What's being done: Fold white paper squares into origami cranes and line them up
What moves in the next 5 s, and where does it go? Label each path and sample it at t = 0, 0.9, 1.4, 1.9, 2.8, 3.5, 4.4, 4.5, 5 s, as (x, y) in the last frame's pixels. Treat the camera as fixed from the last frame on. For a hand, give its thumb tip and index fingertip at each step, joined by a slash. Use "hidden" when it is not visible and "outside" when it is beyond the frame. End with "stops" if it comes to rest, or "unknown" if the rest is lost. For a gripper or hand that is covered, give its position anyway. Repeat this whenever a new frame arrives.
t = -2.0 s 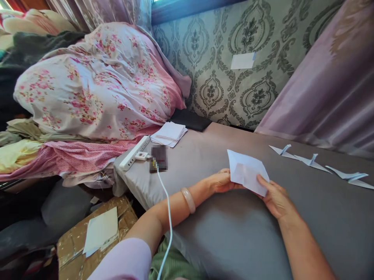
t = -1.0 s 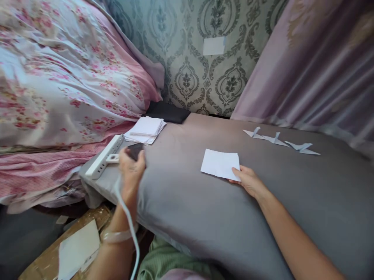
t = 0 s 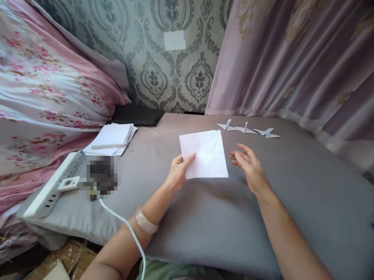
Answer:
white paper square: (204, 155) (206, 173) (208, 168) (205, 168) (206, 168) (206, 168) (206, 165) (208, 165) (214, 167)
left hand: (197, 157)/(198, 158) (181, 171)/(193, 164) (195, 171)/(192, 176) (192, 168)/(190, 174) (192, 167)/(189, 172) (205, 175)/(205, 178) (201, 172)/(204, 174) (200, 169)/(204, 171) (208, 166)/(209, 168)
right hand: (233, 156)/(235, 147) (221, 178)/(211, 173) (217, 172)/(218, 175) (219, 171)/(223, 178) (221, 172)/(224, 179) (220, 177)/(215, 177) (216, 170)/(210, 172) (223, 167)/(217, 168) (218, 167)/(213, 167)

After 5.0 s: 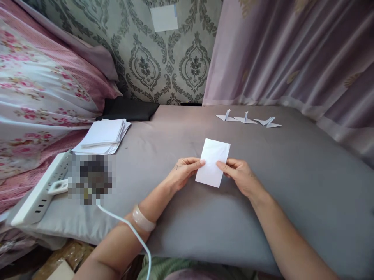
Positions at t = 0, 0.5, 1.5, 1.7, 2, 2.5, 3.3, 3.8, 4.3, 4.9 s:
white paper square: (213, 163) (207, 172) (205, 163) stops
left hand: (207, 162)/(208, 163) (197, 170)/(202, 172) (199, 166)/(196, 171) (199, 166)/(196, 171) (199, 166)/(199, 164) (203, 170)/(208, 166) stops
right hand: (217, 162)/(212, 162) (218, 171)/(208, 173) (211, 165)/(217, 173) (211, 165)/(217, 173) (212, 165)/(211, 163) (214, 161)/(214, 162) (210, 161)/(211, 164) (212, 161)/(211, 159) (209, 159)/(209, 161) (212, 156)/(214, 155)

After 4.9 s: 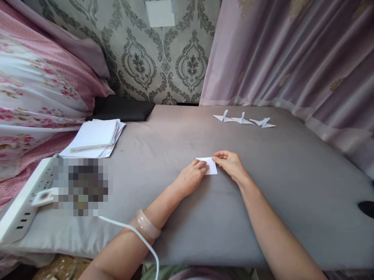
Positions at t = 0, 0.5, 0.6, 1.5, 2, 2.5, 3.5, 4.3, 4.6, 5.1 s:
white paper square: (208, 166) (208, 166) (208, 165) (206, 165) (206, 165) (207, 165) (214, 159) (215, 162) (218, 165) (218, 168)
left hand: (203, 173)/(209, 170) (203, 173)/(211, 168) (204, 173)/(212, 168) (199, 171)/(194, 158) (198, 171)/(198, 158) (200, 172)/(195, 166) (197, 169)/(205, 168) (216, 187)/(213, 173) (209, 172)/(209, 171) (210, 173)/(210, 169)
right hand: (213, 157)/(214, 156) (216, 159)/(215, 159) (214, 160)/(214, 161) (214, 158)/(218, 158) (211, 162)/(218, 159) (218, 155)/(218, 158) (224, 155)/(215, 158) (224, 158)/(217, 155) (229, 153)/(219, 151) (235, 148)/(220, 150)

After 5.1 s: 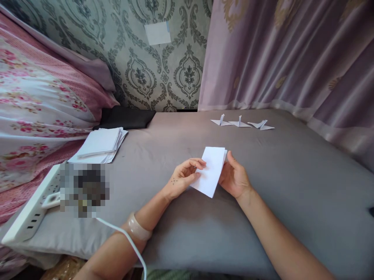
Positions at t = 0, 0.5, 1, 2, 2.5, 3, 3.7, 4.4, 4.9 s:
white paper square: (210, 170) (206, 168) (197, 161) (192, 163) (191, 161) stops
left hand: (201, 175)/(201, 171) (207, 179)/(204, 161) (187, 163)/(186, 163) (194, 183)/(188, 161) (184, 178)/(181, 162) (194, 174)/(195, 176) (198, 170)/(195, 173) stops
right hand: (226, 151)/(213, 153) (204, 170)/(204, 167) (210, 162)/(218, 151) (212, 177)/(205, 169) (207, 177)/(203, 173) (208, 176)/(206, 178) (214, 175)/(211, 177) stops

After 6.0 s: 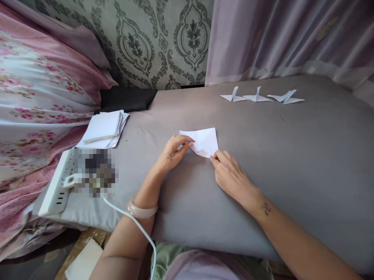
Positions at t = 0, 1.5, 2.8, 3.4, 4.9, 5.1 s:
left hand: (192, 143)/(194, 143) (199, 145)/(197, 138) (193, 140)/(196, 140) (202, 143)/(206, 141) (205, 145)/(207, 147) (205, 145)/(210, 143)
right hand: (220, 163)/(211, 166) (215, 162)/(202, 153) (208, 159)/(203, 155) (203, 153)/(201, 153) (205, 150)/(201, 151) (206, 150)/(201, 153)

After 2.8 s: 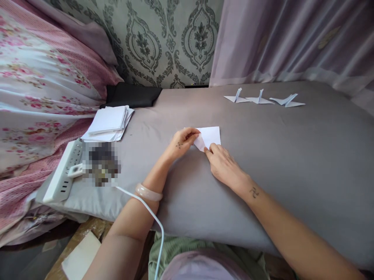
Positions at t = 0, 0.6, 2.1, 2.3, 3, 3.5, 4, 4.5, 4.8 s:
left hand: (198, 135)/(200, 136) (206, 139)/(210, 138) (209, 141)/(211, 143) (209, 141)/(214, 139) (210, 143)/(216, 142) (209, 145)/(211, 147) (197, 145)/(199, 142) (199, 150)/(202, 153) (201, 151)/(204, 156)
right hand: (212, 155)/(206, 151) (206, 149)/(204, 149) (209, 146)/(205, 148) (210, 146)/(204, 149) (209, 147)/(206, 153) (208, 147)/(205, 153) (209, 150)/(207, 153) (211, 153)/(209, 155) (211, 152)/(212, 158)

